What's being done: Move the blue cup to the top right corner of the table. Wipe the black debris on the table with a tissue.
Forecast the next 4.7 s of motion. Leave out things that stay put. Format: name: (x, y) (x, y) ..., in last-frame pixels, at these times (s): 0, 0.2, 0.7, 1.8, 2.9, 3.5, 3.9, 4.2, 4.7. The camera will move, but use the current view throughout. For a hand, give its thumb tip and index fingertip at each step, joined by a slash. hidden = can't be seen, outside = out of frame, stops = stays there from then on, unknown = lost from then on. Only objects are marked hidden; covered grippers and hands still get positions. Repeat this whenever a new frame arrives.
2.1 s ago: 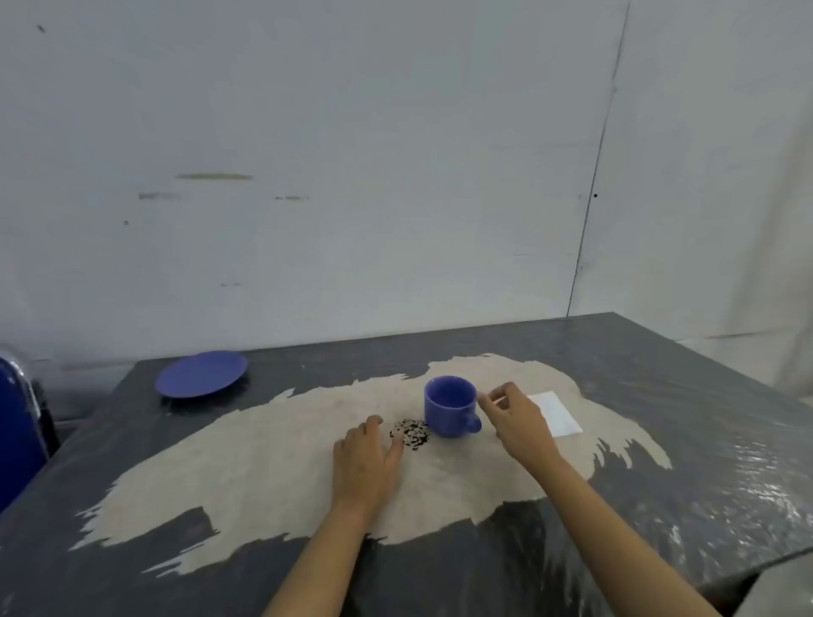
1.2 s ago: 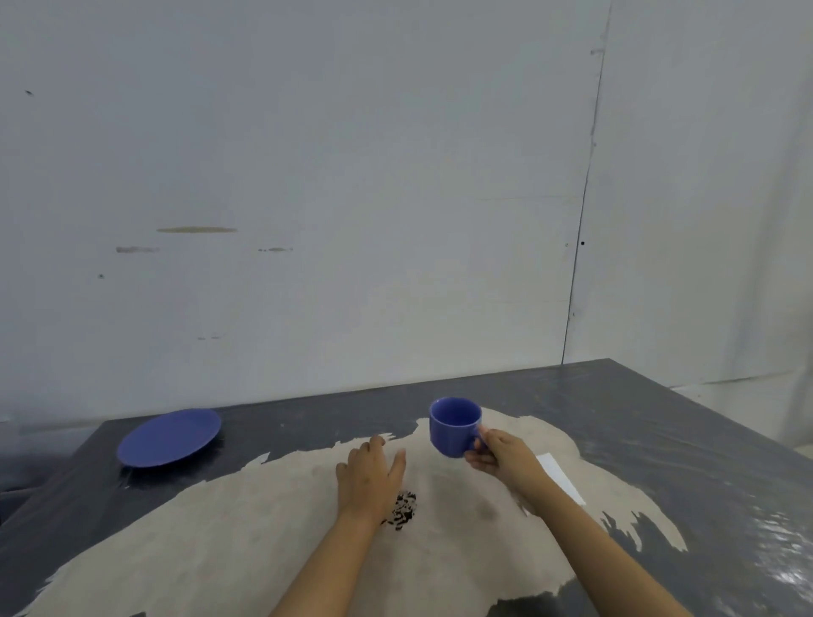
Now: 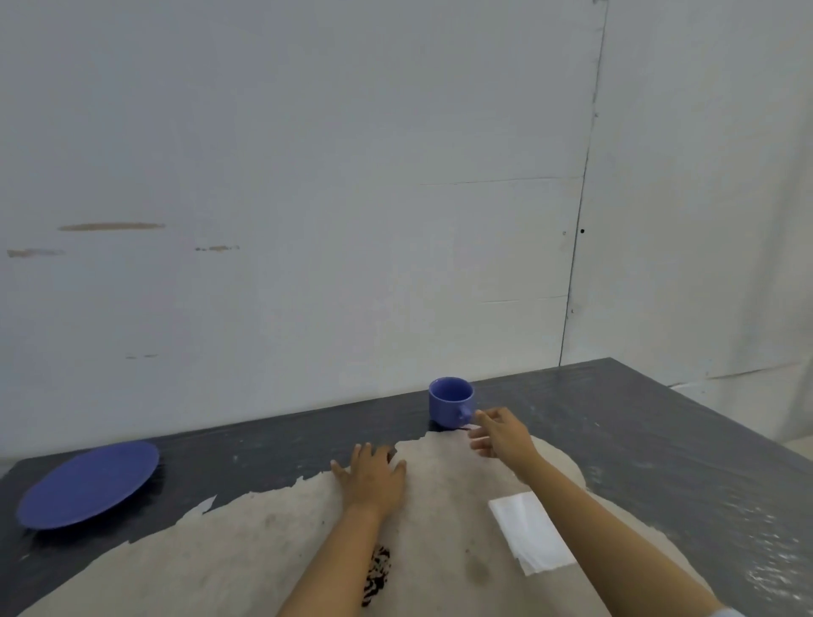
white tissue: (531, 532) (531, 532) (541, 538) (380, 613) (351, 616) outside outside outside (336, 612)
black debris: (377, 574) (377, 574) (377, 574) (377, 574) (377, 574) hidden hidden hidden (362, 590)
left hand: (400, 456)/(389, 446) (411, 461)/(403, 452) (458, 494)/(461, 491) (272, 585)/(280, 580) (268, 585)/(278, 582) (265, 582)/(274, 575) stops
right hand: (475, 413)/(479, 419) (502, 436)/(504, 435) (522, 500)/(531, 488) (379, 584)/(394, 540) (371, 561)/(370, 509) (333, 588)/(328, 548) (329, 584)/(326, 566) (339, 591)/(329, 563) (363, 566)/(351, 550)

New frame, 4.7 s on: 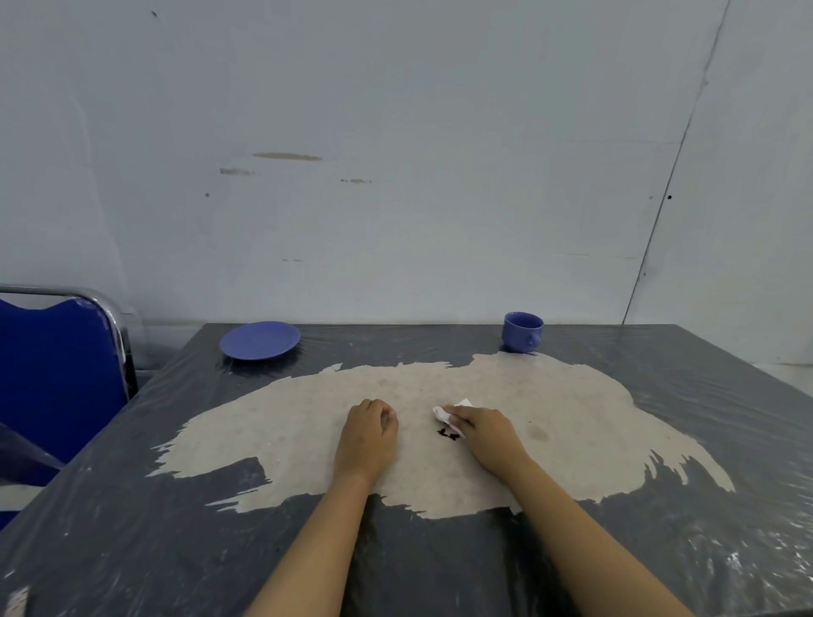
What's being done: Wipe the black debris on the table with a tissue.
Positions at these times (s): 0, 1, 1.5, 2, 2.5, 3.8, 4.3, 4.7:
white tissue: (448, 416) (442, 433) (447, 441) (454, 434) (442, 440) (468, 425) (465, 421) (459, 438)
black debris: (448, 434) hidden hidden (442, 441) hidden (472, 456) stops
left hand: (389, 408)/(393, 410) (388, 409)/(392, 411) (388, 411)/(392, 414) (388, 410)/(392, 413) (388, 410)/(391, 413) (445, 396)/(458, 402) (443, 403)/(449, 407) (447, 419)/(449, 420)
right hand: (455, 413)/(444, 407) (437, 425)/(441, 423) (449, 441)/(444, 434) (450, 435)/(446, 429) (447, 446)/(437, 438) (462, 418)/(458, 415) (462, 413)/(460, 404) (458, 419)/(463, 420)

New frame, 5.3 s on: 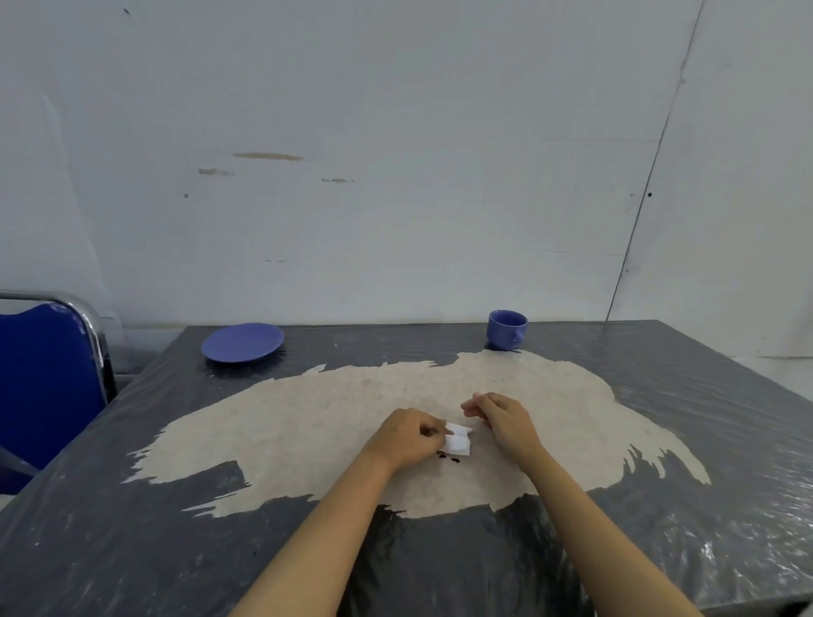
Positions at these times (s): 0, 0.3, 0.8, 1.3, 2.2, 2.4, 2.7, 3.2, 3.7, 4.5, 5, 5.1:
white tissue: (456, 439) (452, 443) (448, 432) (455, 445) (432, 445) (423, 425) (416, 421) (408, 414) (408, 414) (419, 442) (434, 449) (431, 451)
black debris: (448, 458) (448, 458) (448, 458) (448, 458) (448, 458) (411, 441) (408, 433) (406, 418) (405, 420) (431, 460) stops
left hand: (443, 432)/(448, 424) (456, 441)/(443, 430) (451, 438)/(451, 414) (457, 456)/(463, 439) (442, 441)/(445, 437) (433, 416)/(432, 411) (423, 408)/(422, 408) (388, 424)/(418, 412) (393, 427)/(419, 409) (416, 450)/(422, 432) (435, 451)/(435, 446) (427, 438)/(429, 449)
right hand: (477, 394)/(463, 408) (476, 396)/(460, 413) (484, 402)/(478, 399) stops

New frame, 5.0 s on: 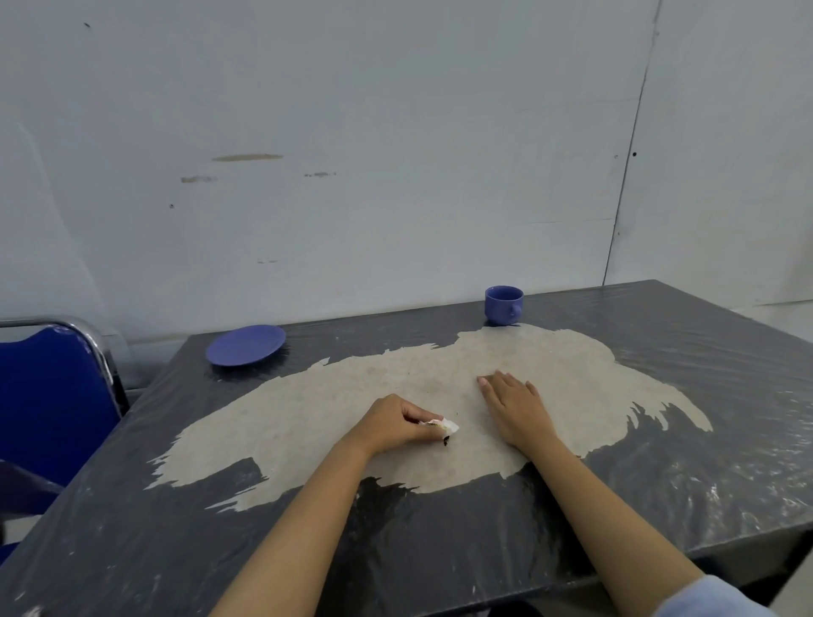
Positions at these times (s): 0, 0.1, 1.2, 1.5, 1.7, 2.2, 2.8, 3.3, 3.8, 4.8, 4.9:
white tissue: (442, 426) (439, 428) (451, 438) (452, 441) (453, 442) (447, 443) (455, 425) (454, 445) (457, 452) (447, 450) (449, 449)
left hand: (442, 428)/(442, 424) (434, 416)/(437, 427) (450, 451)/(459, 421) (440, 447)/(455, 427) (445, 448)/(455, 431) (433, 436)/(447, 434) (445, 425)/(453, 415) (444, 443)/(453, 432) (460, 450)/(456, 442) (428, 442)/(423, 404) (414, 421)/(406, 398)
right hand: (486, 382)/(484, 378) (485, 381)/(483, 378) (484, 382)/(482, 377) (484, 382)/(482, 377) (484, 383)/(483, 377) (484, 382)/(482, 378) (484, 383)/(482, 377) (485, 383)/(483, 377) (484, 383)/(482, 378) (437, 437)/(435, 427) (438, 447)/(430, 428)

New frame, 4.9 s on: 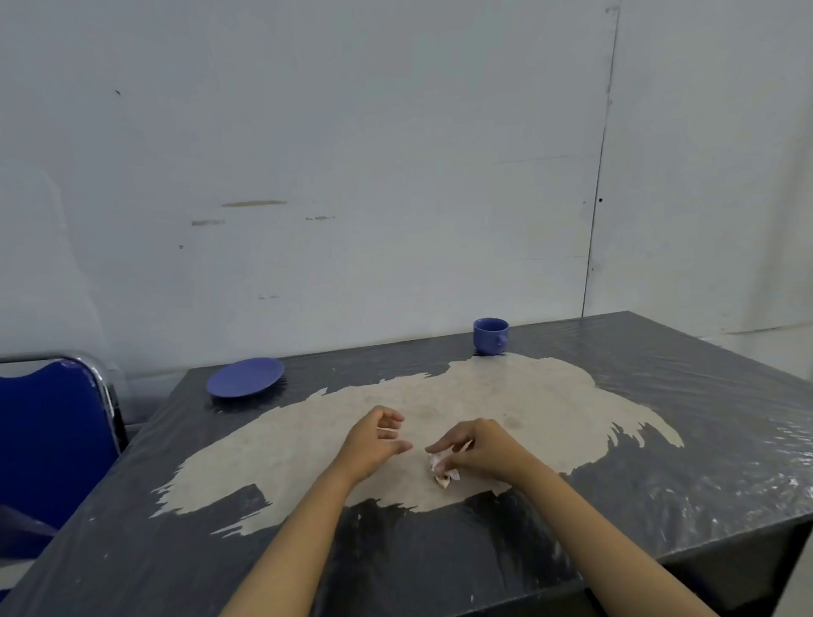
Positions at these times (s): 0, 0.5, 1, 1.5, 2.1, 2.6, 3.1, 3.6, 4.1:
white tissue: (445, 469) (441, 475) (467, 441) (450, 437) (475, 466) (453, 477) (434, 474) (432, 479) (435, 484)
left hand: (411, 444)/(402, 422) (380, 431)/(381, 433) (378, 436)/(381, 439) stops
right hand: (434, 467)/(427, 450) (440, 469)/(429, 467) (466, 441)/(460, 440) (453, 434)/(443, 436) (472, 464)/(466, 458) (452, 475)/(443, 468) (435, 469)/(425, 462) (437, 480)/(421, 468) (440, 482)/(429, 484)

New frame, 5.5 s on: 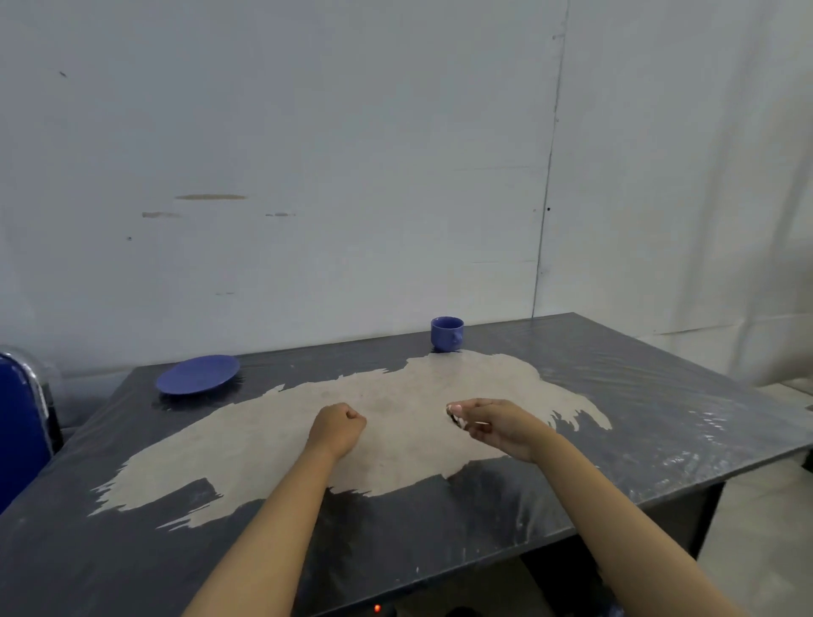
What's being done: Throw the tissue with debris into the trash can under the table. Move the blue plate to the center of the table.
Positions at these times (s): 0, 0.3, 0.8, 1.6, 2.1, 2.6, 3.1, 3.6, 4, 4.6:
white tissue: (456, 416) (547, 414) (780, 504) outside outside outside outside hidden hidden hidden
left hand: (360, 421)/(358, 428) (492, 398)/(494, 405) (745, 501)/(761, 520) outside outside outside outside (706, 593)/(711, 602) (746, 473)/(765, 488) (405, 371)/(408, 378)
right hand: (454, 411)/(448, 413) (543, 407)/(536, 406) (776, 492)/(759, 484) outside outside outside outside (742, 598)/(728, 583) (782, 452)/(765, 443) (475, 376)/(464, 376)

